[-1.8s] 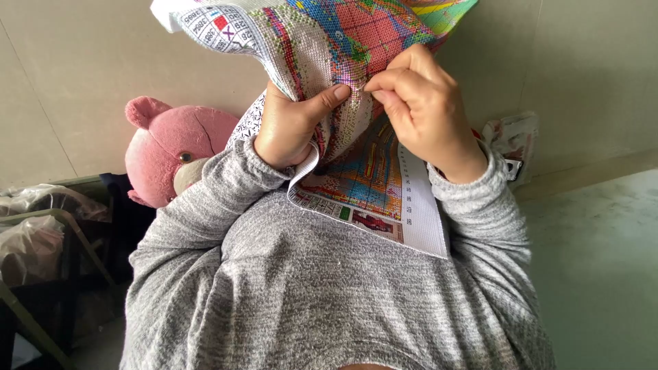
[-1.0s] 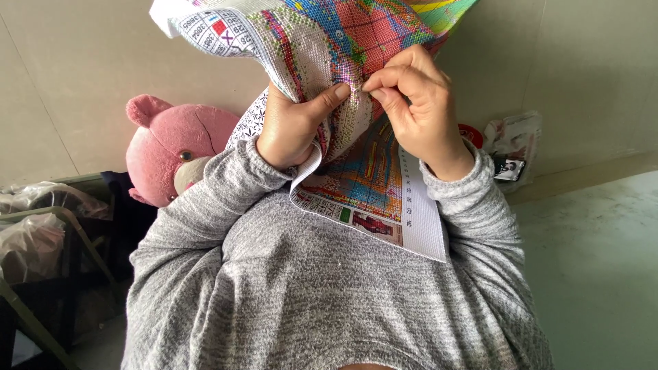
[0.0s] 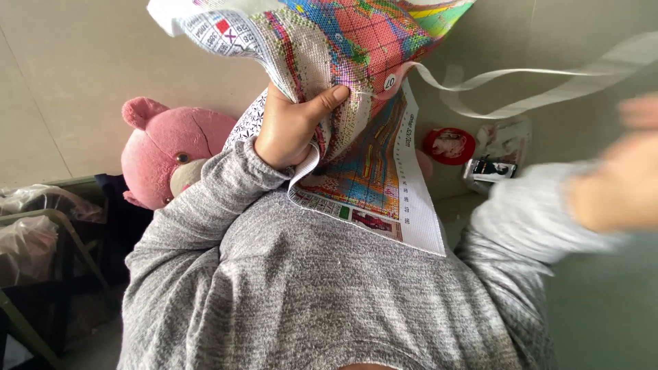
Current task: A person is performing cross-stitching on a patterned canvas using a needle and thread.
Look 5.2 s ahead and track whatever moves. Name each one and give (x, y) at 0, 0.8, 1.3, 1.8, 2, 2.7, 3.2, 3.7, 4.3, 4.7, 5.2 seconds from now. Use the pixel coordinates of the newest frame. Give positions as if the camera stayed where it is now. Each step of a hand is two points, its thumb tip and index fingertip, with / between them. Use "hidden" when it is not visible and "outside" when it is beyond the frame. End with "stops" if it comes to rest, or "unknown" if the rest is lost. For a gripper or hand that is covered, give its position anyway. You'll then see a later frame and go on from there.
needle with white thread: (535, 87) (363, 88) (359, 87) (358, 87) (358, 88) (365, 89) (367, 87) (366, 88) (364, 89) (363, 98) (369, 89)
left hand: (344, 90)/(326, 50) (345, 90)/(329, 52) (346, 89)/(332, 55) (347, 89)/(330, 53) (347, 89)/(330, 53) (348, 90)/(335, 61) (346, 90)/(333, 57) (347, 90)/(332, 57) (346, 90)/(330, 55) (347, 93)/(333, 64) (344, 90)/(324, 54)
right hand: (655, 129)/(627, 112) (386, 78)/(371, 77) (384, 79)/(367, 78) (384, 78)/(365, 78) (380, 78)/(365, 77) (380, 74)/(372, 83) (385, 72)/(374, 76) (384, 72)/(372, 76) (381, 74)/(368, 80) (375, 86)/(368, 92) (391, 83)/(382, 85)

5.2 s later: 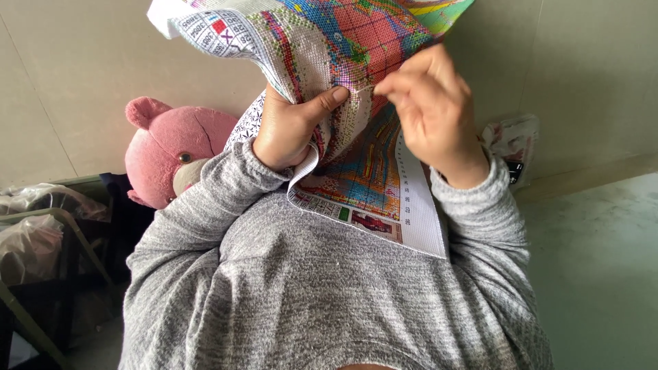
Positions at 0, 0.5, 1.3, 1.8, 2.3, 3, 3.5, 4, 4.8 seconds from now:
needle with white thread: (368, 88) (362, 89) (362, 99) (361, 100) (363, 92) (366, 101) (449, 75) (520, 53) (360, 91)
left hand: (344, 90)/(324, 54) (345, 88)/(328, 58) (346, 92)/(328, 60) (345, 90)/(331, 67) (344, 90)/(328, 57) (344, 89)/(326, 54) (344, 87)/(322, 50) (342, 86)/(323, 44) (346, 87)/(326, 52)
right hand: (391, 83)/(381, 84) (381, 92)/(369, 89) (380, 92)/(370, 97) (377, 91)/(370, 95) (382, 89)/(372, 86) (389, 92)/(378, 97) unknown

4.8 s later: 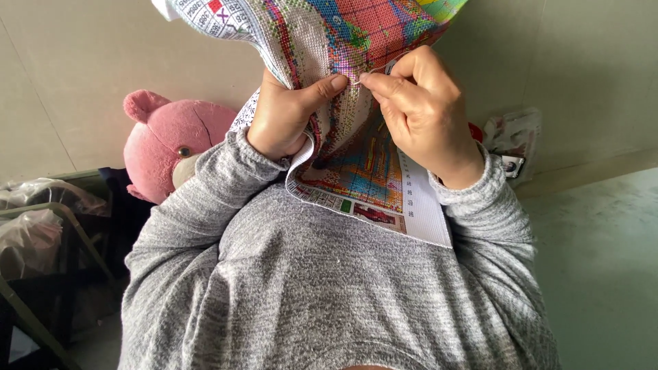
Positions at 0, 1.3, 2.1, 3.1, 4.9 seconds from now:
left hand: (344, 78)/(323, 42) (346, 81)/(328, 48) (349, 82)/(333, 60) (345, 78)/(323, 41) (340, 78)/(316, 41)
right hand: (376, 82)/(365, 76) (374, 76)/(367, 79) (359, 89)/(364, 77) unknown

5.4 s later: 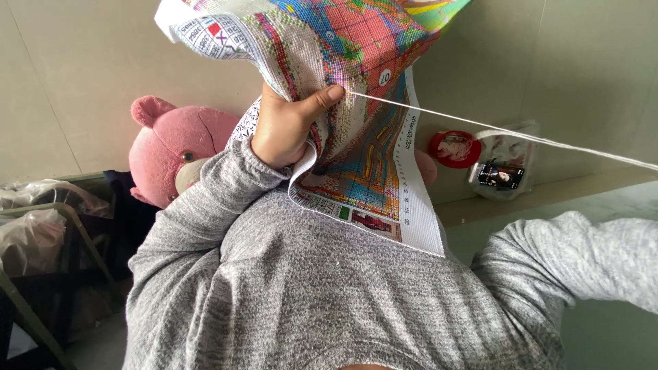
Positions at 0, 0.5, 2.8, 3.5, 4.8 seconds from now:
printed cross-stitch canvas: (347, 111) (358, 93) (351, 66) (357, 61) (356, 82)
needle with white thread: hidden (557, 149) (394, 64) (386, 88) (475, 69)
left hand: (339, 89)/(317, 54) (376, 124)/(355, 72) unknown

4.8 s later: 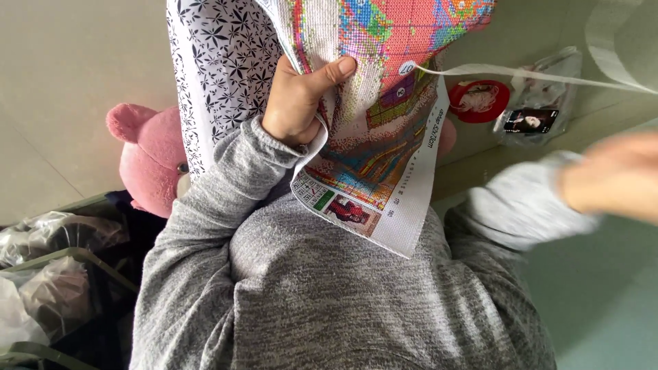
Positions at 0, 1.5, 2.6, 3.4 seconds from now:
needle with white thread: (535, 76) (494, 55) (370, 60) (369, 60)
right hand: outside/(636, 62) (544, 59)/(528, 70) (381, 62)/(380, 61) (382, 52)/(377, 54)

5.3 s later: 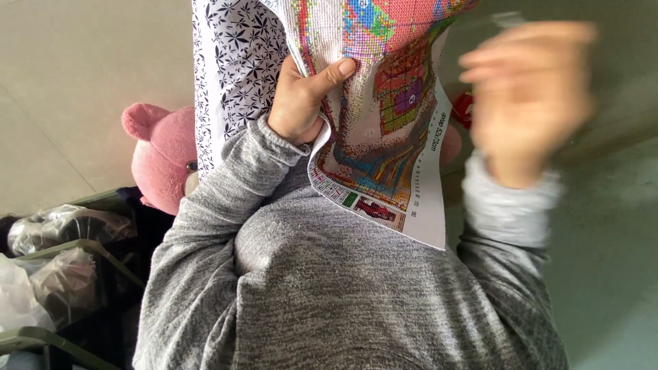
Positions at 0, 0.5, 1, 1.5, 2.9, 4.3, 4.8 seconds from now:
needle with white thread: (504, 21) (369, 63) (371, 66) (368, 65) (371, 64) (524, 66) (375, 67)
right hand: (506, 56)/(498, 56) (386, 74)/(377, 61) (382, 62)/(382, 64) (382, 57)/(375, 60) (385, 55)/(378, 57) (638, 134)/(585, 109) (396, 69)/(386, 61)

